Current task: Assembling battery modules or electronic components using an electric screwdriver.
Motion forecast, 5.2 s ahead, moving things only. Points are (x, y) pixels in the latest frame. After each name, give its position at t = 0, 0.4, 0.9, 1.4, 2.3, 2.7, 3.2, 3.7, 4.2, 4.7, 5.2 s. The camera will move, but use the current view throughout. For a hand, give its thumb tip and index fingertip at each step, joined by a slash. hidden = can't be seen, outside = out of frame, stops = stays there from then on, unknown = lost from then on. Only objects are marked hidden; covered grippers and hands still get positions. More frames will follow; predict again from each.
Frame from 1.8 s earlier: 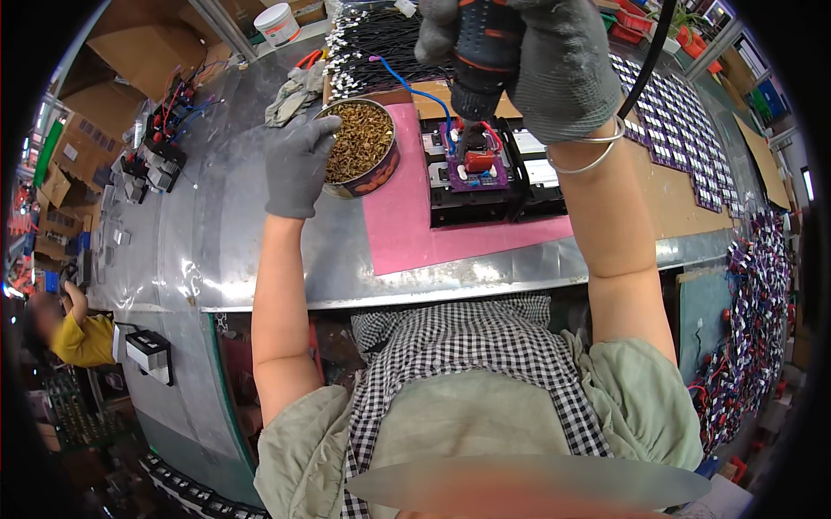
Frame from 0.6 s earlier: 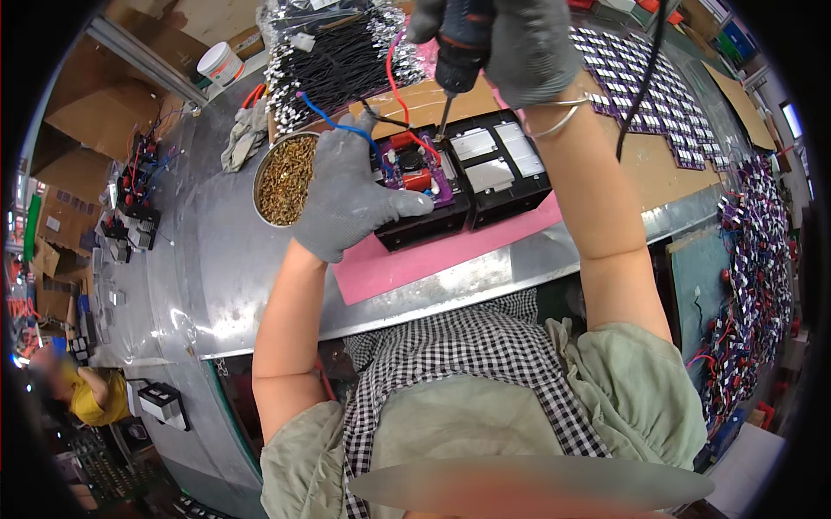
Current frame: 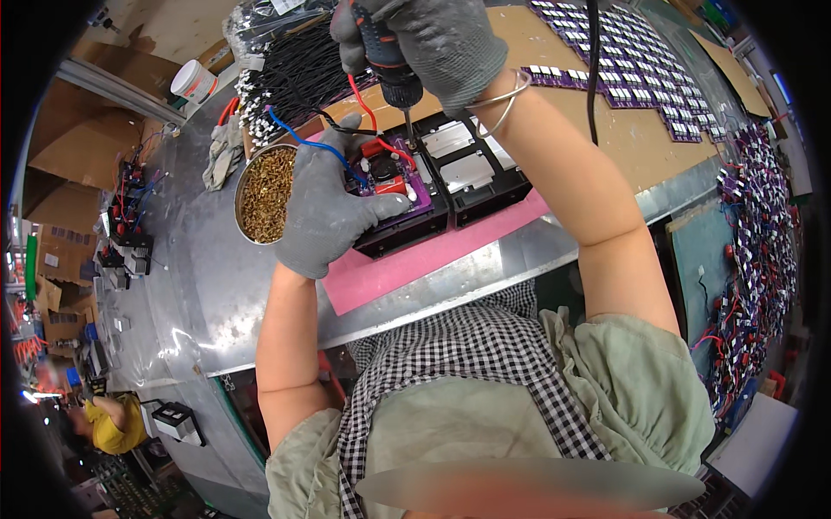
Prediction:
orange and black electric screwdriver: (387, 45) (383, 47) (377, 53) (371, 58) (236, 142) (227, 151) (238, 148) (293, 82) (274, 110) (259, 105) (248, 137)
small brass screw: hidden hidden hidden hidden (256, 218) (308, 225) (313, 218) (314, 195) (316, 200) hidden hidden
left hand: (405, 206)/(353, 126) (406, 199)/(359, 131) (406, 197)/(368, 144) (350, 186)/(329, 144) (273, 198)/(267, 186) (314, 235)/(295, 207) (322, 234)/(295, 178) (369, 235)/(345, 131) (366, 229)/(348, 146) (280, 195)/(276, 192) (299, 218)/(286, 205)

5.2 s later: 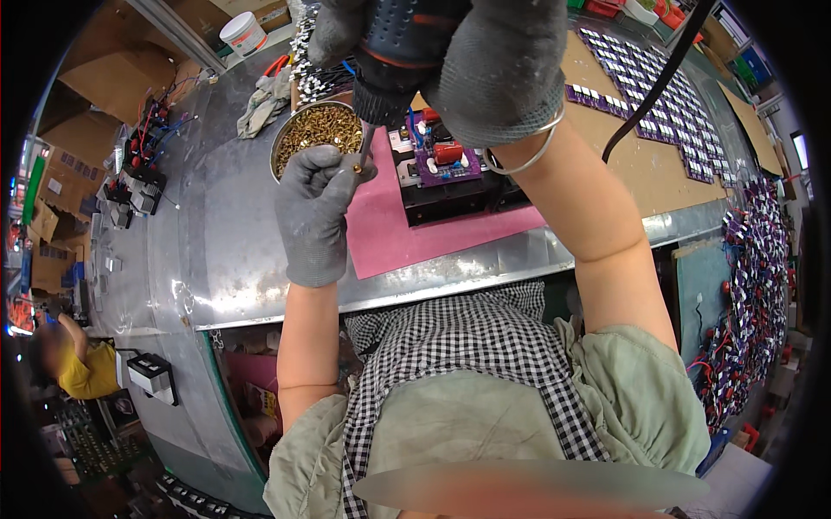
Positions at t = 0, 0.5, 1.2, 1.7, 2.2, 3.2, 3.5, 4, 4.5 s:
orange and black electric screwdriver: (409, 32) (496, 51) (531, 56) (502, 45) (503, 45) (650, 31) (651, 36) (670, 50) (669, 62)
black cable with white connector: hidden hidden hidden hidden hidden hidden hidden (354, 56) (291, 70)
small brass screw: (358, 169) (399, 160) (500, 147) hidden hidden hidden hidden hidden hidden
small brass screw: hidden hidden hidden hidden (349, 159) (511, 121) (553, 97) (583, 128) (562, 149)
left hand: (349, 167)/(336, 153) (410, 191)/(367, 123) (451, 212)/(419, 127) (314, 170)/(310, 158) (346, 171)/(333, 159) (330, 73)/(331, 64) (380, 68)/(378, 65) (367, 54)/(364, 50) (275, 75)/(279, 64)

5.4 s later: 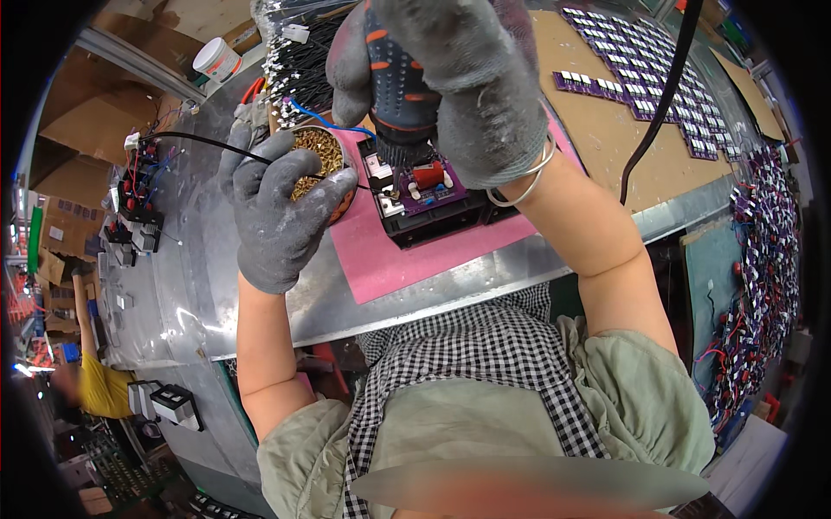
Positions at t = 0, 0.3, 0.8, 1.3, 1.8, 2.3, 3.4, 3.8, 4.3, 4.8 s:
orange and black electric screwdriver: (400, 78) (389, 96) (358, 122) (344, 59) (340, 66) (454, 29) (448, 33) (447, 38) (452, 34) (429, 60)
left hand: (328, 190)/(351, 179) (398, 236)/(382, 190) (416, 227)/(390, 185) (430, 225)/(351, 129) (433, 220)/(356, 128) (419, 219)/(354, 134) (419, 229)/(348, 142) stops
right hand: outside (330, 70)/(276, 80) (280, 112)/(224, 77) outside (220, 24)/(258, 4) outside outside outside outside (365, 29)/(328, 3)

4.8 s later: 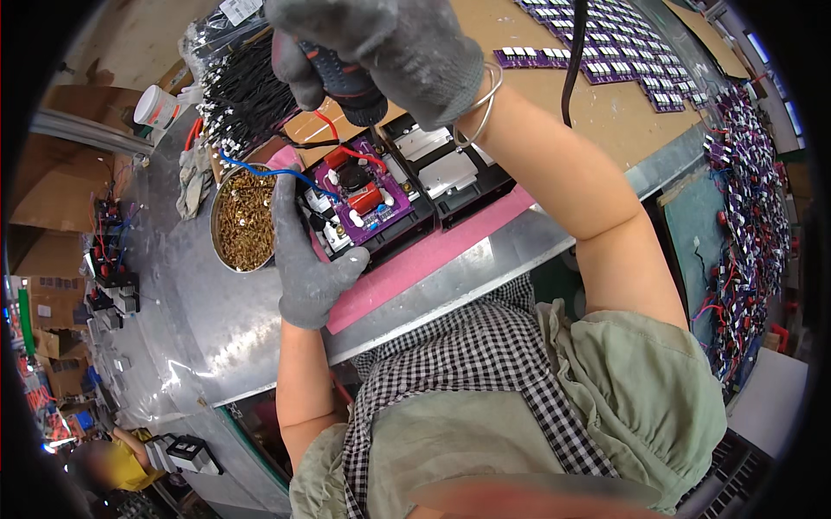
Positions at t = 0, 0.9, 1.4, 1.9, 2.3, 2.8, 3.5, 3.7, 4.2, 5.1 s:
orange and black electric screwdriver: (340, 75) (402, 70) outside outside stops
black module with mounted purple board: (364, 201) (364, 202) (236, 290) (127, 338) stops
black housing with silver plates: (448, 166) (448, 166) (448, 166) (417, 156) (427, 178) stops
purple circuit board with wires: hidden hidden hidden hidden hidden hidden hidden (755, 177) (761, 128) outside
left hand: (366, 250)/(288, 172) (371, 247)/(293, 169) (285, 311)/(199, 269) (212, 246)/(172, 229) (258, 199)/(228, 164) (327, 180)/(292, 150) (310, 214)/(273, 182) (261, 214)/(244, 185) unknown
right hand: (258, 66)/(216, 51) outside (407, 26)/outside (422, 194)/(403, 183) (637, 198)/(647, 189) (732, 325)/(734, 327) (723, 194)/(728, 193) (733, 175)/(739, 178) unknown

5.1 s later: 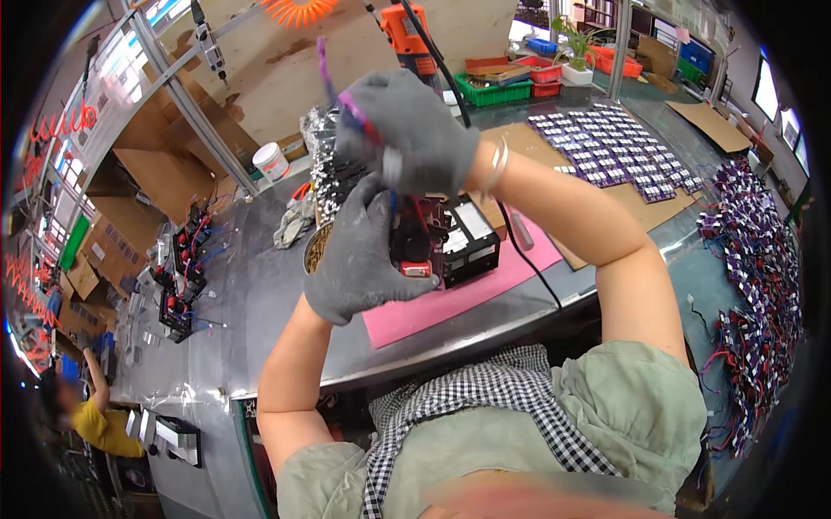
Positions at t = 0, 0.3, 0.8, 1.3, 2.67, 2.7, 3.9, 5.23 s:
orange and black electric screwdriver: (410, 39) (410, 39) (410, 39) (410, 39) (405, 160) (400, 159) (456, 133) (448, 132)
black housing with silver plates: (465, 240) (465, 240) (429, 250) (440, 253) (428, 250) (428, 250) (437, 257) (432, 258)
purple circuit board with wires: (413, 244) (358, 246) (349, 206) (453, 195) (413, 212) (413, 212) (437, 224) (428, 236)
small brass screw: hidden hidden hidden hidden (372, 256) (373, 261) (458, 196) hidden
left hand: (429, 274)/(407, 190) (384, 281)/(348, 224) (338, 242)/(316, 207) (433, 249)/(406, 213) (359, 257)/(343, 235) (367, 261)/(347, 236) (443, 259)/(400, 192) (400, 234)/(386, 197)
right hand: (346, 158)/(358, 144) (422, 213)/(422, 189) (448, 272)/(450, 261) (451, 87)/(453, 89) (385, 77)/(373, 94) (381, 77)/(368, 96) (436, 68)/(437, 75) (470, 35)/(445, 33)

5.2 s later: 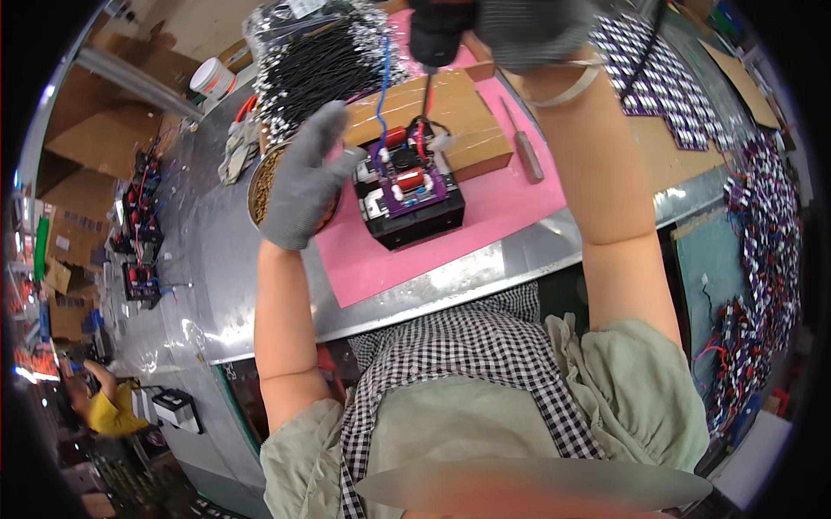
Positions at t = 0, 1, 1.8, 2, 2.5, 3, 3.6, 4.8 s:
orange and black electric screwdriver: (441, 23) (242, 65) (244, 122) (246, 120) (270, 93) (325, 53) (342, 57) (342, 72)
small brass screw: hidden hidden (299, 210) (302, 206) (306, 197) (320, 189) (343, 169) (354, 175)
left hand: (367, 160)/(349, 106) (307, 195)/(300, 189) (286, 216)/(263, 179) (296, 215)/(266, 177) (297, 206)/(268, 165) (310, 197)/(285, 148) (399, 237)/(364, 114) (406, 243)/(368, 126)

